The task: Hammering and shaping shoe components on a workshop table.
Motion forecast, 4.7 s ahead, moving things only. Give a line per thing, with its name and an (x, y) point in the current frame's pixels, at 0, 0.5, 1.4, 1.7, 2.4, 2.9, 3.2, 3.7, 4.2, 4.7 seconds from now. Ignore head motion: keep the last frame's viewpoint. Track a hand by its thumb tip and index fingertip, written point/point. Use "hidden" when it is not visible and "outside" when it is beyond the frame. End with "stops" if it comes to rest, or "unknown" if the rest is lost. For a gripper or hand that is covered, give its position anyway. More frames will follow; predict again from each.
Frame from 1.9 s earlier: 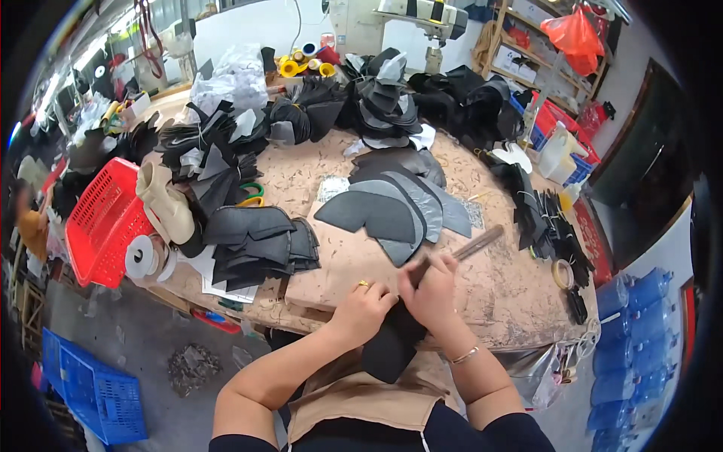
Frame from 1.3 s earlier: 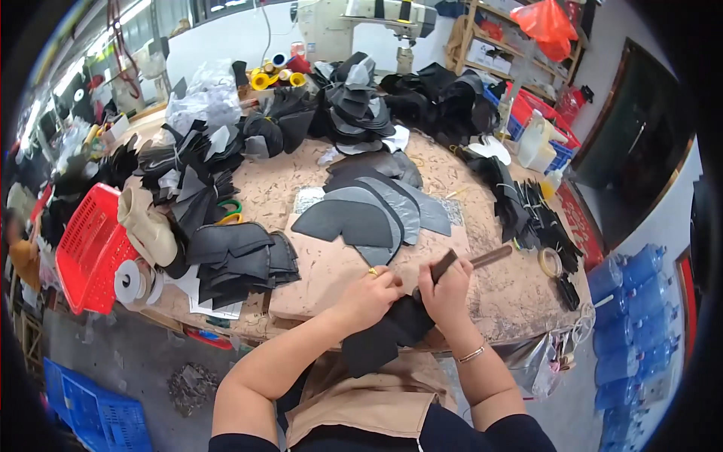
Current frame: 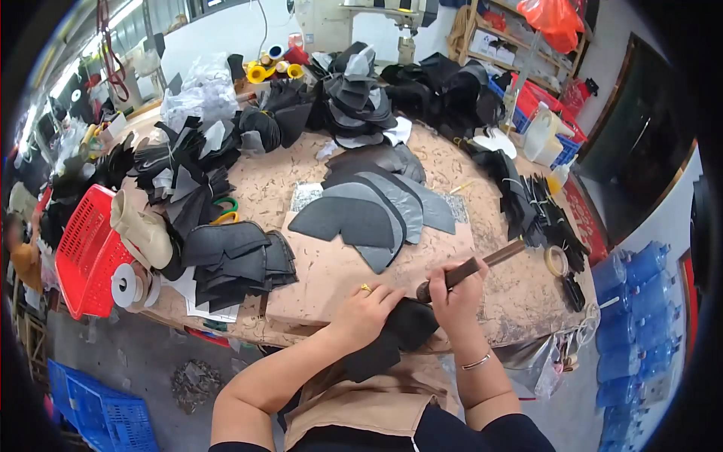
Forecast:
small dark-handled hammer: (451, 278) (489, 323) (467, 286) (453, 278) (451, 270) (443, 271) (447, 273) (452, 269) (457, 271) (448, 273)
black leather shoe piece: (392, 334) (394, 337) (397, 329) (399, 325) (397, 323) (402, 326) (400, 325) stops
left hand: (385, 310)/(399, 296) (376, 320)/(392, 310) (395, 302)/(410, 298) (398, 301)/(410, 296) (403, 292)/(412, 283) (396, 305)/(409, 292) (397, 302)/(407, 293) (398, 299)/(407, 292) (390, 303)/(402, 296) (385, 302)/(393, 298)
right hand: (434, 272)/(437, 277) (481, 310)/(481, 314) (442, 282)/(452, 283) (436, 278)/(444, 276) (430, 269)/(440, 272) (426, 268)/(434, 270) (430, 267)/(436, 271) (434, 265)/(443, 267) (432, 267)/(442, 267) (420, 268)/(428, 271)

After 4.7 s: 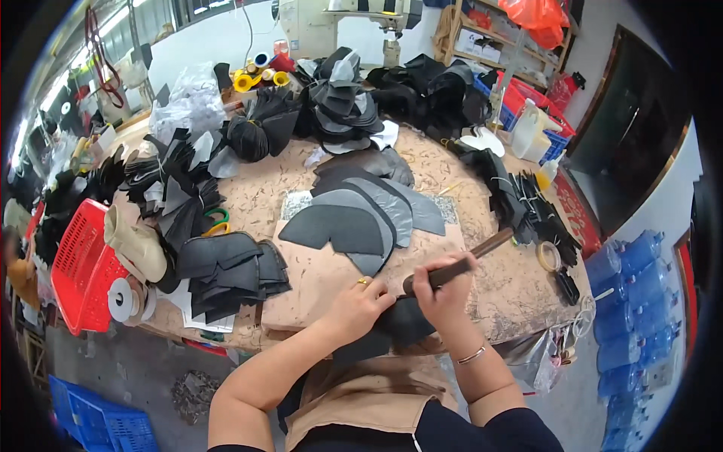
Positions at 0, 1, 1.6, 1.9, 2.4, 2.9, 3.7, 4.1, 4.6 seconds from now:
small dark-handled hammer: (439, 275) (462, 269) (440, 263) (444, 264) (434, 263) (438, 268) (418, 265) stops
black leather shoe piece: (391, 325) (410, 319) (408, 316) (404, 319) (399, 318) stops
left hand: (378, 306)/(387, 301) (404, 292)/(411, 285) (391, 300)/(409, 290) (390, 299)/(406, 291) (388, 298)/(397, 293) (380, 297)/(393, 293) (375, 300)/(385, 294) (369, 301)/(377, 294) (369, 304)/(380, 296)
right hand: (411, 271)/(420, 273) (444, 265)/(452, 268) (425, 264)/(432, 266) (427, 263)/(436, 264) (419, 261)/(428, 263) (414, 263)/(422, 267) (399, 265)/(408, 267) (400, 264)/(408, 268) (392, 265)/(403, 268)

